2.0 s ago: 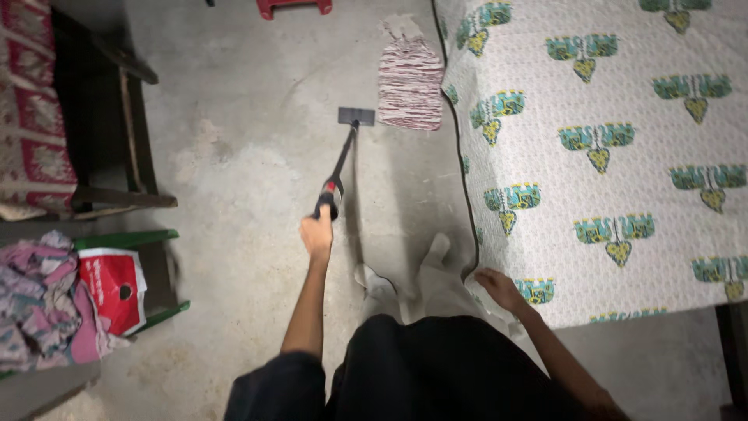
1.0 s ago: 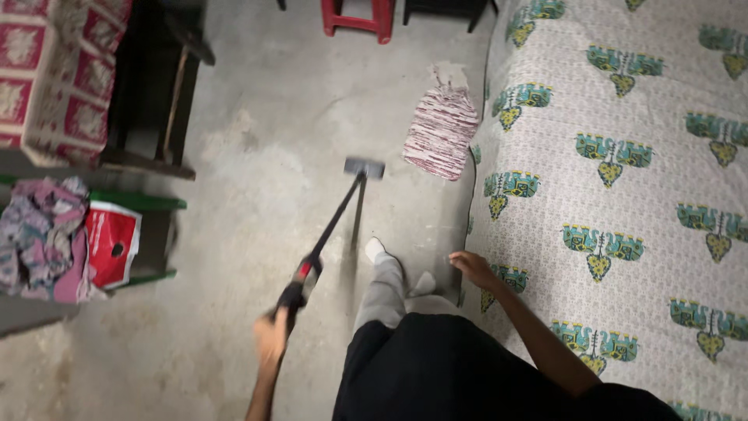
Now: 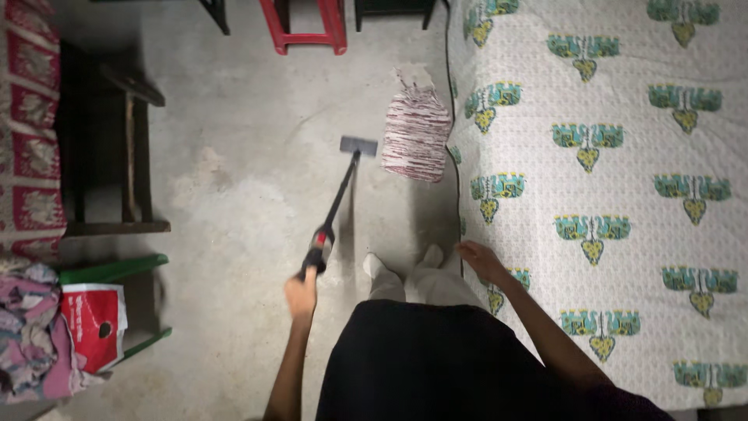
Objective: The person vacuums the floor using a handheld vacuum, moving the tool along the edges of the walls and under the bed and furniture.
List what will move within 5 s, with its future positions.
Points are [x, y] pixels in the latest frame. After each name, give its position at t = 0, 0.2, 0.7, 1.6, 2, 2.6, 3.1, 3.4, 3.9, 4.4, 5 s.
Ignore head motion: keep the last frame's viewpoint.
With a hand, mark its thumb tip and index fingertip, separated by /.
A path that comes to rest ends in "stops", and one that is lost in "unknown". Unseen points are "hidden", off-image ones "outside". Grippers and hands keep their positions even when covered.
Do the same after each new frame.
black and red stick vacuum: [330, 219] [316, 272] [342, 236] [479, 39] [466, 74] [461, 24] [445, 78] [433, 31] outside outside [412, 30]
left hand: [313, 266]/[310, 275] [295, 338]/[292, 341] [318, 308]/[311, 309] [469, 61]/[450, 79] [453, 106]/[439, 120] [451, 48]/[440, 70] [432, 119]/[425, 133] [422, 68]/[416, 87] [410, 2]/[406, 26] [410, 33]/[404, 52] [400, 72]/[396, 87]
right hand: [458, 249]/[455, 245] [440, 227]/[437, 227] [468, 186]/[462, 187] [548, 156]/[541, 158] [536, 144]/[528, 147] [558, 159]/[554, 161] [542, 146]/[535, 149] [533, 130]/[527, 133] [529, 137]/[525, 138] [527, 123]/[523, 123] [532, 84]/[528, 91]

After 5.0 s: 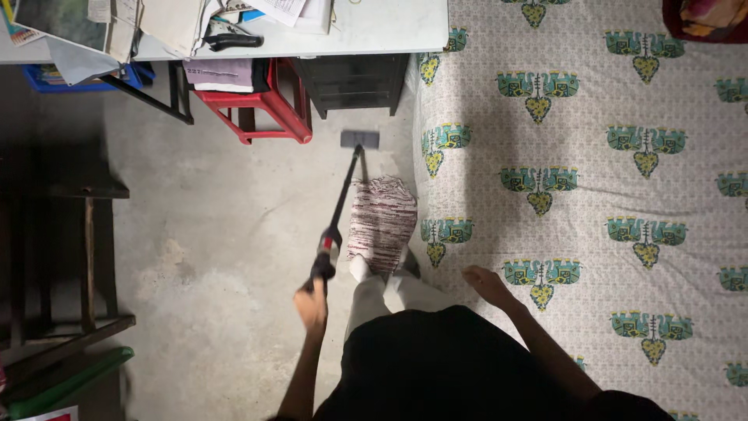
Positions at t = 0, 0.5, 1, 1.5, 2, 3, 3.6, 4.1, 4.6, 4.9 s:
black and red stick vacuum: [335, 220] [335, 190] [328, 243] [326, 189] [310, 287] [306, 291] [249, 279] [206, 242] [210, 354] [206, 324]
left hand: [318, 276]/[318, 280] [326, 234]/[325, 240] [316, 303]/[313, 305] [316, 229]/[313, 239] [297, 357]/[299, 361] [293, 359]/[295, 361] [240, 347]/[241, 345] [193, 292]/[202, 302] outside [186, 400]/[189, 396]
right hand: [462, 273]/[462, 271] [486, 294]/[484, 288] [461, 281]/[460, 277] [477, 293]/[475, 288] [455, 280]/[456, 278] [457, 287]/[457, 282] [409, 275]/[410, 270] [393, 309]/[394, 302] [362, 285]/[364, 280] [334, 260]/[335, 253]

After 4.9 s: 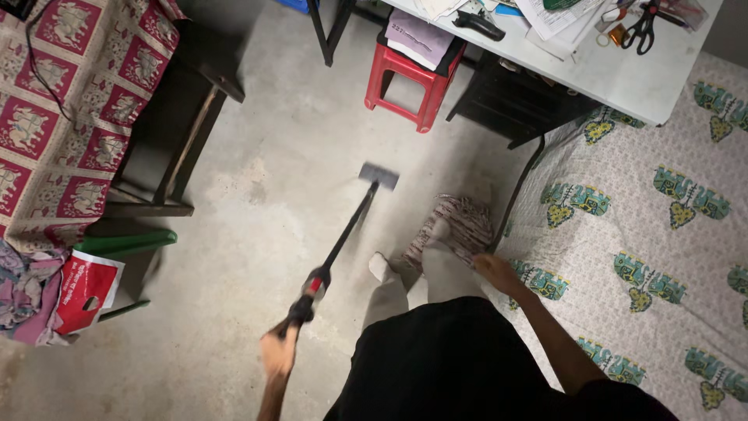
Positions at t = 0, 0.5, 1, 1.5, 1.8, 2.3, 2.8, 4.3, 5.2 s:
black and red stick vacuum: [331, 260] [362, 191] [336, 298] [314, 170] [306, 123] [287, 220] [278, 238] [280, 146] [294, 45]
left hand: [296, 321]/[291, 316] [341, 237]/[334, 242] [322, 376]/[320, 378] [305, 221]/[307, 233] [292, 163]/[292, 175] [271, 279]/[270, 283] [257, 306]/[257, 308] [263, 207]/[266, 214] [277, 76]/[282, 98]
right hand: [472, 262]/[470, 255] [506, 241]/[505, 238] [463, 183]/[458, 183] [464, 195]/[462, 195] [464, 212]/[463, 210] [417, 183]/[418, 182] [405, 166]/[404, 168] [416, 112]/[413, 114] [416, 144]/[416, 146]

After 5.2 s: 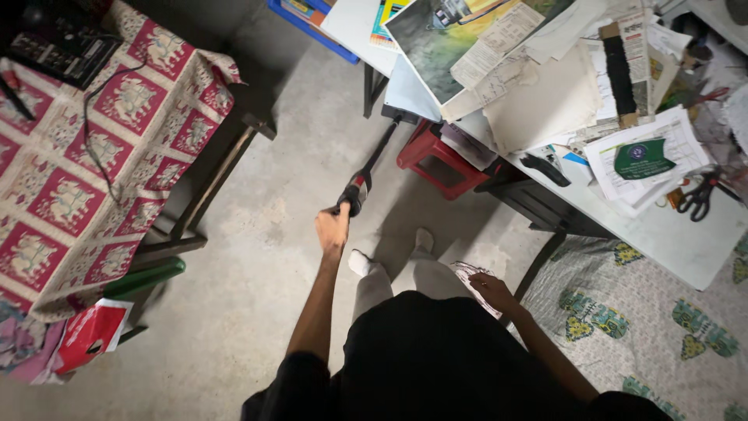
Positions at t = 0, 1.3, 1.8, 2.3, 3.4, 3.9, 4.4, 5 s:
black and red stick vacuum: [366, 170] [305, 292] [293, 295] [286, 126] [263, 272] [287, 121] [299, 90] [321, 250]
left hand: [345, 201]/[343, 216] [274, 360]/[275, 366] [270, 377]/[270, 378] [273, 162]/[272, 174] [243, 344]/[247, 352] [282, 172]/[282, 183] [298, 127]/[301, 147] [325, 314]/[322, 318]
right hand: [468, 279]/[466, 275] [467, 250]/[464, 246] [460, 221]/[458, 218] [427, 236]/[428, 234] [371, 150]/[369, 151] [379, 118]/[372, 123] [398, 111]/[389, 115] [370, 111]/[364, 118]

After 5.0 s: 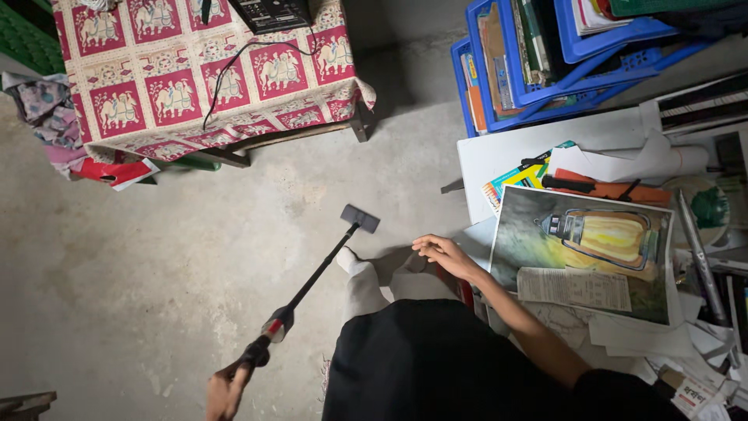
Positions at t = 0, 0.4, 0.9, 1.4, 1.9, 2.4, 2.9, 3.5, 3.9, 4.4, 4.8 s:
black and red stick vacuum: [296, 299] [324, 248] [393, 128] [336, 190] [337, 197] [407, 85] [359, 164] [389, 119] [410, 73] [360, 187] [382, 138]
left hand: [249, 358]/[248, 353] [277, 305]/[276, 300] [364, 157]/[358, 162] [297, 233]/[293, 236] [292, 249]/[289, 249] [383, 120]/[376, 131] [330, 209]/[325, 213] [365, 166]/[360, 176] [393, 105]/[385, 119] [334, 240]/[333, 255] [364, 190]/[364, 199]
right hand: [422, 248]/[415, 244] [424, 247]/[417, 241] [432, 230]/[427, 223] [421, 202]/[414, 198] [425, 173]/[417, 170] [451, 185]/[443, 181] [436, 170]/[427, 166] [441, 176]/[434, 172] [462, 191]/[454, 186] [440, 181]/[431, 177] [447, 175]/[437, 171]

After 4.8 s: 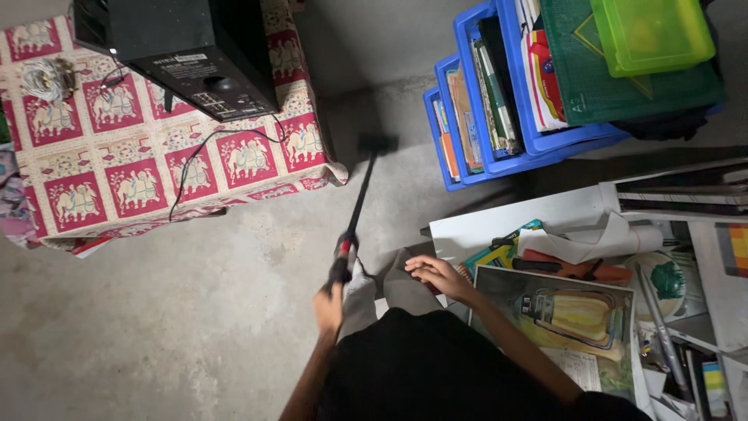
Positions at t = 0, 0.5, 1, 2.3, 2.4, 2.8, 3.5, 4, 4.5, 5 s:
black and red stick vacuum: [353, 223] [356, 163] [360, 214] [246, 420] [242, 409] [245, 300] [237, 293] [195, 410] [206, 347] [215, 312]
left hand: [337, 282]/[338, 285] [362, 196]/[362, 209] [360, 261]/[365, 269] outside outside [238, 360]/[240, 360] [230, 350]/[234, 354] outside [191, 419]/[201, 415] [207, 368]/[214, 370]
right hand: [418, 271]/[408, 264] [440, 287]/[432, 279] [427, 284]/[418, 279] [333, 364]/[328, 359] [331, 363]/[325, 358] [345, 347]/[340, 342] [350, 352]/[348, 347] [307, 381]/[305, 373] [315, 371]/[313, 363] [348, 351]/[345, 345]

